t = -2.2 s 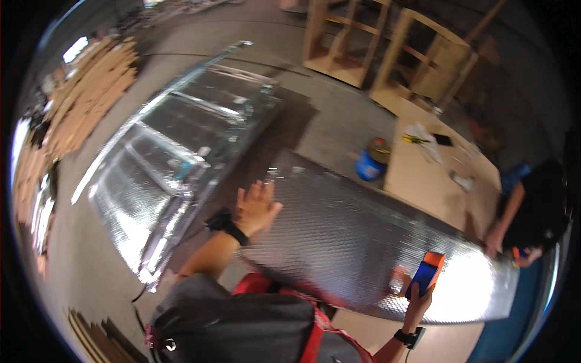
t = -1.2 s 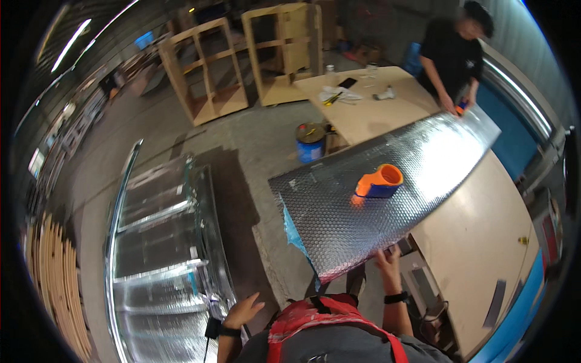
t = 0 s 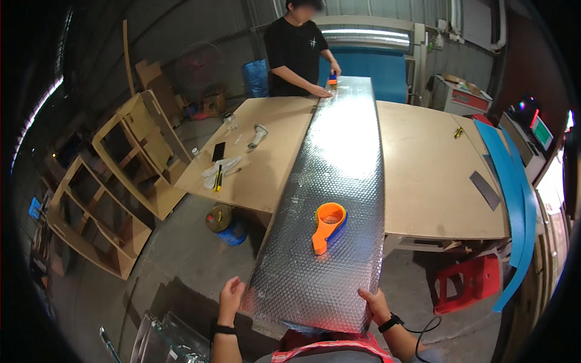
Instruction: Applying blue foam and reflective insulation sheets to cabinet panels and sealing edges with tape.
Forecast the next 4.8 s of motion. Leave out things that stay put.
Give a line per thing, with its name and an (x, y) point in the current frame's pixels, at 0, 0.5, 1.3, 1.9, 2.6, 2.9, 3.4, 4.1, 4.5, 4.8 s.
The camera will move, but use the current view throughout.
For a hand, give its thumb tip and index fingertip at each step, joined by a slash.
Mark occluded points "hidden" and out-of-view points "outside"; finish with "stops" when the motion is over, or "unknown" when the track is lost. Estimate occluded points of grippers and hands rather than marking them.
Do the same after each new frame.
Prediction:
long panel wrapped in silver bubble foil: (338, 177) (344, 181) (342, 194) (342, 197) (341, 195) (341, 195) (341, 195) (329, 205) stops
left hand: (243, 285)/(237, 278) (270, 270)/(273, 265) (261, 288)/(275, 281) (277, 296)/(283, 295) (265, 293)/(273, 287) (267, 294)/(278, 287) (267, 296)/(288, 297) (301, 316)/(306, 313) (307, 314)/(311, 312) (307, 321)/(311, 314)
right hand: (361, 291)/(364, 282) (362, 289)/(357, 288) (366, 288)/(373, 298) (370, 292)/(375, 303) (370, 325)/(371, 305) (358, 310)/(340, 301) (356, 307)/(341, 301) (351, 319)/(341, 314) (339, 323)/(337, 314) (340, 325)/(338, 314)

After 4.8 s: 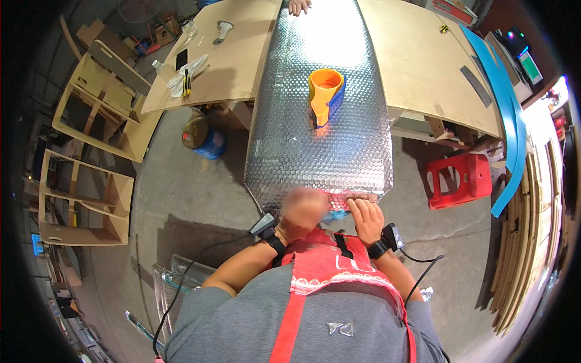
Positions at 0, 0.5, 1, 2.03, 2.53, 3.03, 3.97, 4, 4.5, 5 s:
long panel wrapped in silver bubble foil: (321, 71) (322, 71) (322, 71) (326, 71) (324, 72) (319, 71) (308, 75) (307, 74) (309, 72) (315, 74)
left hand: (317, 214)/(321, 204) (316, 213)/(321, 205) (314, 210)/(318, 200) (312, 206)/(313, 202) (312, 204)/(314, 199) (310, 204)/(313, 198) (268, 213)/(267, 204) (269, 212)/(267, 203) (265, 198)/(264, 198) (261, 191)/(249, 191)
right hand: (354, 214)/(350, 200) (336, 218)/(329, 200) (333, 209)/(330, 199) (359, 210)/(356, 203) (365, 208)/(360, 198) (363, 197)/(362, 179) (344, 197)/(328, 170) (344, 197)/(328, 170) (345, 195)/(327, 168) (339, 195)/(326, 172)

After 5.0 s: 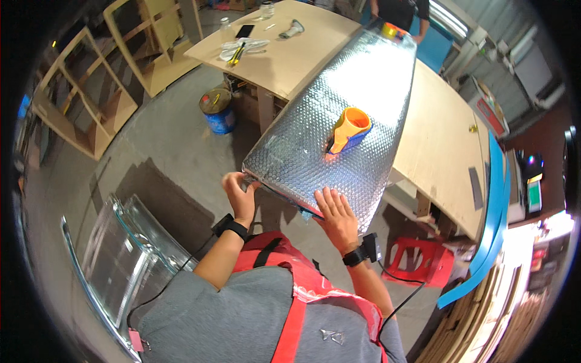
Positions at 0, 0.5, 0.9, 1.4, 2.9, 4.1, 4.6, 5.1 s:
orange and blue tape dispenser: (350, 129) (350, 129) (350, 129) (350, 129) (296, 197) (319, 144) (304, 141) (339, 135)
long panel wrapped in silver bubble foil: (354, 109) (343, 107) (340, 97) (344, 102) (284, 133) (319, 119) (332, 114) (332, 114)
left hand: (252, 180)/(242, 174) (259, 178)/(274, 172) (257, 178)/(272, 172) (262, 178)/(266, 186) (265, 212)/(268, 212) (295, 183)/(276, 168) (329, 185)/(301, 159) (329, 193)/(311, 175)
right hand: (318, 219)/(319, 193) (323, 221)/(322, 198) (326, 224)/(319, 204) (356, 172)/(343, 161) (321, 200)/(306, 184) (335, 153)/(326, 127) (302, 151)/(320, 122) (350, 148)/(341, 123)

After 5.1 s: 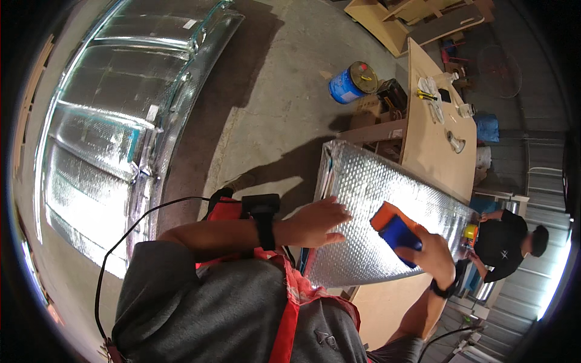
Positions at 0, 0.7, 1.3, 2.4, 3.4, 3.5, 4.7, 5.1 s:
orange and blue tape dispenser: (399, 234) (330, 288) (392, 270) (396, 265) (334, 311) (320, 305) (366, 277) (376, 322)
long panel wrapped in silver bubble foil: (404, 213) (404, 213) (399, 215) (402, 211) (402, 211) (402, 211) (402, 211) (406, 229)
left hand: (339, 241)/(352, 217) (250, 221)/(254, 221) (329, 253)/(321, 213) (339, 266)/(345, 245) (257, 253)/(253, 246) (258, 231)/(255, 225) (319, 291)/(335, 277) (309, 258)/(305, 248)
right hand: (395, 252)/(410, 232) (340, 306)/(346, 268) (395, 283)/(402, 268) (406, 272)/(404, 260) (341, 326)/(346, 294) (329, 315)/(333, 282) (358, 281)/(367, 272) (375, 325)/(371, 317)

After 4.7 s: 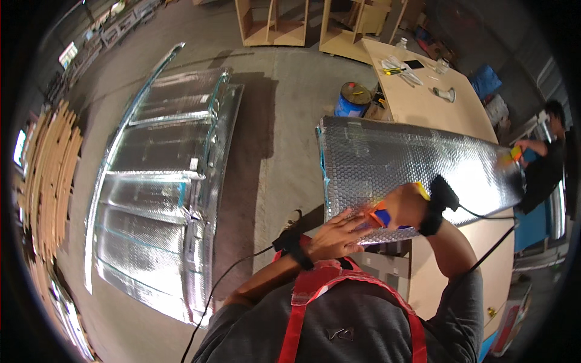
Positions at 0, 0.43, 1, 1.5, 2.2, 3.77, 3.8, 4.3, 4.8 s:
orange and blue tape dispenser: (392, 211) (433, 274) (422, 281) (362, 224) (283, 205) (314, 258) (315, 268) (337, 269) (328, 257)
long panel wrapped in silver bubble foil: (436, 177) (433, 182) (431, 183) (422, 180) stops
left hand: (359, 254)/(368, 231) (338, 221)/(338, 222) (315, 150)/(312, 151) (314, 148)/(316, 153) (302, 170)/(306, 183) (332, 141)/(325, 125) (333, 149)/(325, 131) (330, 150)/(316, 134) (313, 236)/(324, 231)
right hand: (391, 225)/(396, 213) (441, 281)/(434, 277) (428, 298)/(423, 283) (350, 230)/(353, 228) (257, 212)/(276, 229) (293, 263)/(313, 272) (295, 276)/(315, 285) (323, 281)/(339, 276) (325, 256)/(327, 251)

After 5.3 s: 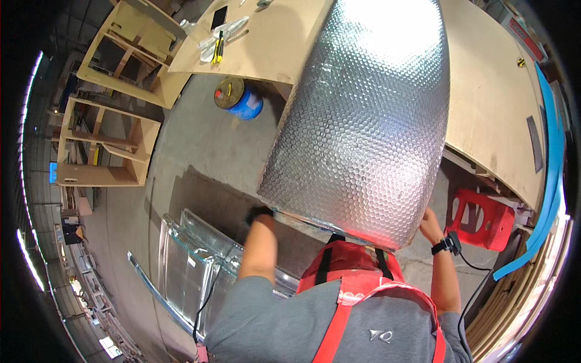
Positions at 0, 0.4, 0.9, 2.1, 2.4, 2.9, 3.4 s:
orange and blue tape dispenser: (365, 216) (256, 182) (322, 208) (459, 240) (460, 256) (536, 198) (537, 202)
long panel wrapped in silver bubble foil: (374, 95) (374, 95) (374, 95) (421, 60) (420, 58) (438, 64) (433, 77)
left hand: (283, 175)/(277, 168) (269, 183)/(254, 173) (347, 228)/(351, 216) (415, 236)/(431, 217) (407, 233)/(422, 220) (408, 236)/(407, 231) (403, 229)/(408, 220)
right hand: (411, 217)/(410, 205) (462, 190)/(461, 180) (305, 205)/(297, 174) (436, 252)/(441, 247) (455, 256)/(451, 240) (523, 192)/(532, 189) (451, 252)/(451, 244)

